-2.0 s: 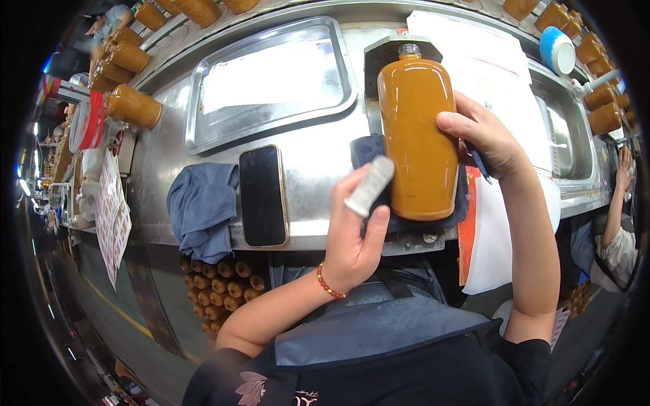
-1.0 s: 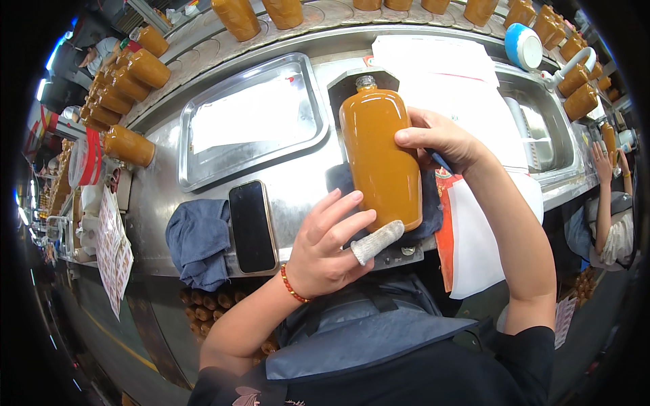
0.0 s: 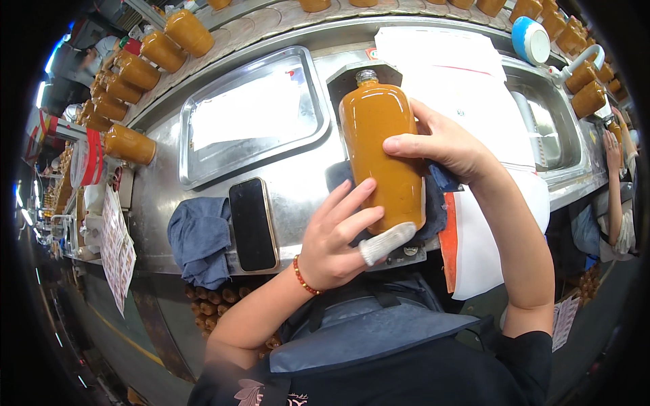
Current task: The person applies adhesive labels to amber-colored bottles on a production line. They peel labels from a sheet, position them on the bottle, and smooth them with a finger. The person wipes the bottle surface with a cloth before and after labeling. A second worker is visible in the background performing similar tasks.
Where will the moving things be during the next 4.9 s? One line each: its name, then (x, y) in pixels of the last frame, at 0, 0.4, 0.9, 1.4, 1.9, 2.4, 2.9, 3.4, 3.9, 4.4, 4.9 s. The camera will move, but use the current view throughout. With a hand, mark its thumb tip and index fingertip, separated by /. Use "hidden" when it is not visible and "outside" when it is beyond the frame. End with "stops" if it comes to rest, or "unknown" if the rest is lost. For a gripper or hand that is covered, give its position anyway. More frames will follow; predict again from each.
blue squeegee card: (444, 178) (462, 172) (450, 186) (452, 177) (451, 177) (460, 183) (444, 183) (452, 171) (449, 186) (447, 207) (438, 232)
left hand: (385, 249)/(396, 234) (391, 239)/(396, 217) (394, 229)/(411, 217) (379, 247)/(396, 240) (375, 242)/(393, 233) (390, 233)/(400, 218) (385, 243)/(404, 230) (380, 246)/(387, 230) (404, 232)/(416, 209) (401, 233)/(376, 167) (394, 229)/(363, 159)
right hand: (384, 146)/(379, 109) (401, 131)/(398, 105) (396, 136)/(395, 114) (399, 150)/(384, 117) (399, 146)/(388, 117) (399, 135)/(402, 112) (382, 140)/(383, 123) (407, 133)/(390, 125) (407, 120)/(400, 119) (438, 207)/(444, 166) (435, 226)/(443, 207)

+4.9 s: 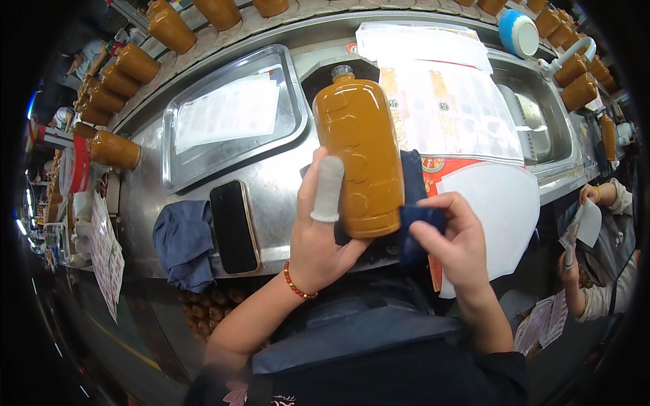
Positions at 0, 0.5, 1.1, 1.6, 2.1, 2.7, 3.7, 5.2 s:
amber ceramic bottle: (361, 154) (359, 156) (359, 156) (361, 156) (360, 152) (298, 142) (157, 188) (157, 188)
blue squeegee card: (420, 231) (441, 226) (410, 233) (417, 228) (418, 226) (420, 48) (402, 84) (444, 10)
narrow white cover sheet: (424, 45) (424, 45) (424, 45) (424, 45) (424, 45) (424, 45) (434, 54) (423, 16)
translucent white cover sheet: (227, 113) (227, 113) (227, 113) (227, 113) (227, 113) (227, 113) (227, 113) (178, 138)
left hand: (374, 229)/(337, 159) (375, 231)/(330, 161) (379, 227)/(338, 149) (381, 215)/(372, 149) (376, 229)/(378, 184) (399, 256)/(409, 243) (333, 272)/(319, 259) (206, 147)/(206, 142)
right hand: (417, 225)/(424, 205) (433, 234)/(431, 215) (419, 267)/(404, 252) (420, 261)/(407, 245) (424, 250)/(414, 237) (379, 12)/(399, 45) (377, 65)/(383, 66) outside

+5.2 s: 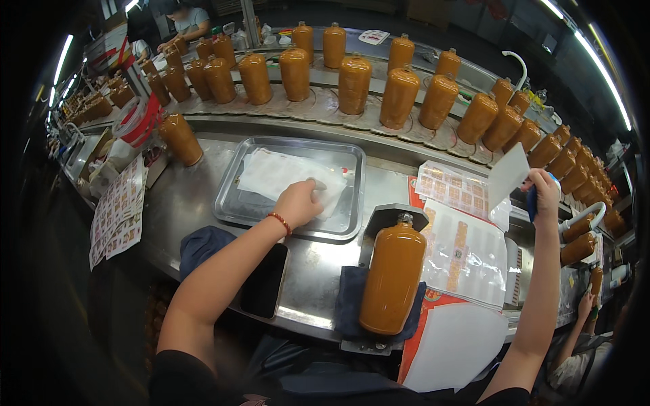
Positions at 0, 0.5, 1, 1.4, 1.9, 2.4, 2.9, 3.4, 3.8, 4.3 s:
amber ceramic bottle: (392, 277) (392, 277) (392, 277) (392, 277) (392, 277) (392, 277) (392, 277) (392, 277) (392, 277) (365, 299)
blue squeegee card: (532, 203) (604, 224) (595, 227) hidden hidden outside outside (537, 404) (553, 384) (531, 245)
narrow white cover sheet: (508, 177) (586, 184) (550, 172) (621, 271) hidden hidden hidden hidden hidden hidden
translucent white cover sheet: (291, 180) (247, 111) (515, 203) (574, 293) outside hidden hidden hidden hidden hidden
large white cover sheet: (456, 345) (456, 345) (456, 345) (456, 345) (456, 345) (456, 345) (474, 364) outside hidden hidden
left hand: (314, 203)/(312, 197) (255, 86)/(252, 83) (581, 124)/(558, 100) unknown
right hand: (530, 171)/(525, 174) (609, 177)/(604, 173) (598, 147)/(586, 153) unknown

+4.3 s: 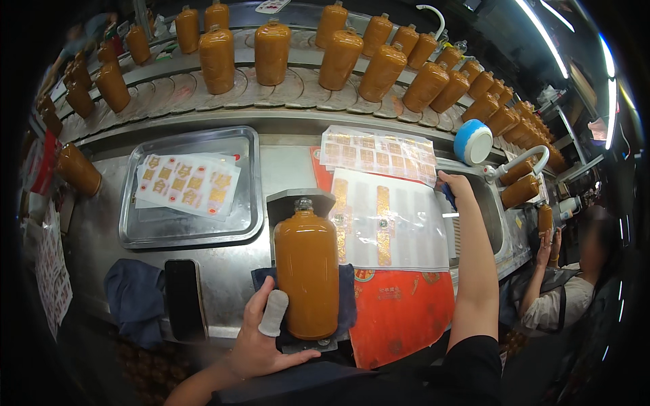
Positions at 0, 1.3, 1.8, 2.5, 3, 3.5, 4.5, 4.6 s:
amber ceramic bottle: (307, 274) (302, 271) (297, 270) (289, 263) (281, 260) (273, 258) stops
blue squeegee card: (448, 195) (361, 322) (343, 299) (337, 303) (329, 292) (321, 289) (314, 295) (314, 295)
small gold decal label: hidden (322, 281) (312, 253) (301, 253) (292, 247) (283, 244) (277, 247) (277, 247)
left hand: (313, 355)/(282, 290) (321, 321)/(282, 249) (309, 297)/(262, 220) (291, 264)/(261, 210) (275, 239)/(267, 219) (270, 242)/(253, 205) (266, 249)/(246, 204) (267, 249)/(247, 205)
right hand: (437, 171)/(437, 181) (331, 282)/(328, 271) (317, 259)/(312, 236) (303, 264)/(318, 213) (294, 253)/(306, 206) (287, 251)/(299, 204) (278, 264)/(293, 209) (278, 264)/(294, 209)

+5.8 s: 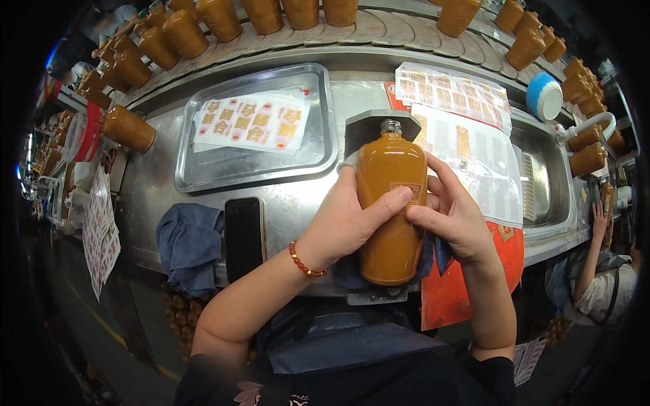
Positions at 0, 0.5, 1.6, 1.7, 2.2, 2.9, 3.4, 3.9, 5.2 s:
amber ceramic bottle: (391, 209) (396, 213) (406, 220) (407, 219) (408, 220) stops
blue squeegee card: (442, 254) (450, 255) (462, 262) (459, 264) (458, 265) (460, 261) (461, 256) (457, 261) (470, 201)
small gold decal label: (404, 197) (408, 198) (414, 206) (414, 206) (418, 206) (421, 209) (421, 209) (415, 210) (417, 223)
left hand: (406, 189)/(382, 167) (406, 204)/(382, 175) (408, 207)/(390, 174) (415, 213)/(395, 173) (418, 220)/(390, 179) (426, 241)/(390, 189) (412, 198)/(391, 172) (408, 205)/(386, 175) (408, 248)/(363, 166)
right hand: (407, 210)/(415, 154) (421, 213)/(421, 157) (432, 226)/(428, 162) (429, 229)/(429, 162) (427, 231)/(431, 163) (429, 226)/(431, 163) (430, 207)/(424, 163) (430, 216)/(429, 167) (475, 182)/(462, 162)

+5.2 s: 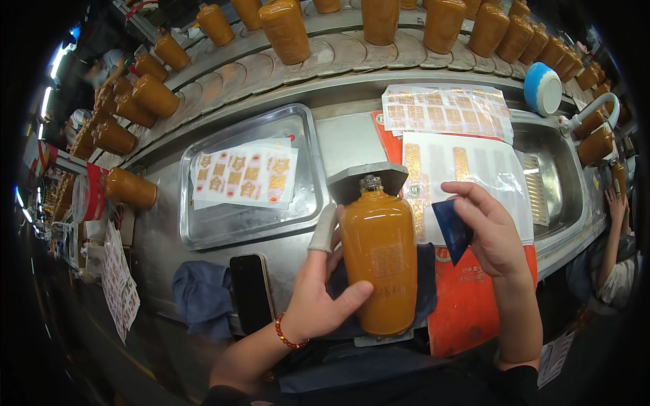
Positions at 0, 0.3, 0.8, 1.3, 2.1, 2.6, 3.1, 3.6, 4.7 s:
amber ceramic bottle: (380, 262) (381, 262) (381, 260) (381, 258) (387, 253) (382, 262) (378, 258) (386, 260) (398, 260)
blue squeegee card: (452, 228) (427, 230) (416, 228) hidden hidden (506, 232) (523, 199) (511, 141) (323, 145)
small gold decal label: (387, 261) (389, 260) (390, 257) (391, 254) (402, 247) hidden hidden hidden hidden
left hand: (376, 288)/(332, 209) (396, 339)/(341, 241) unknown
right hand: (454, 208)/(441, 187) (420, 250)/(409, 231) (421, 233)/(396, 215) (409, 314)/(383, 310) (399, 317)/(373, 317) (513, 220)/(508, 197) (517, 155)/(510, 178) (495, 120)/(509, 134) (300, 160)/(310, 137)

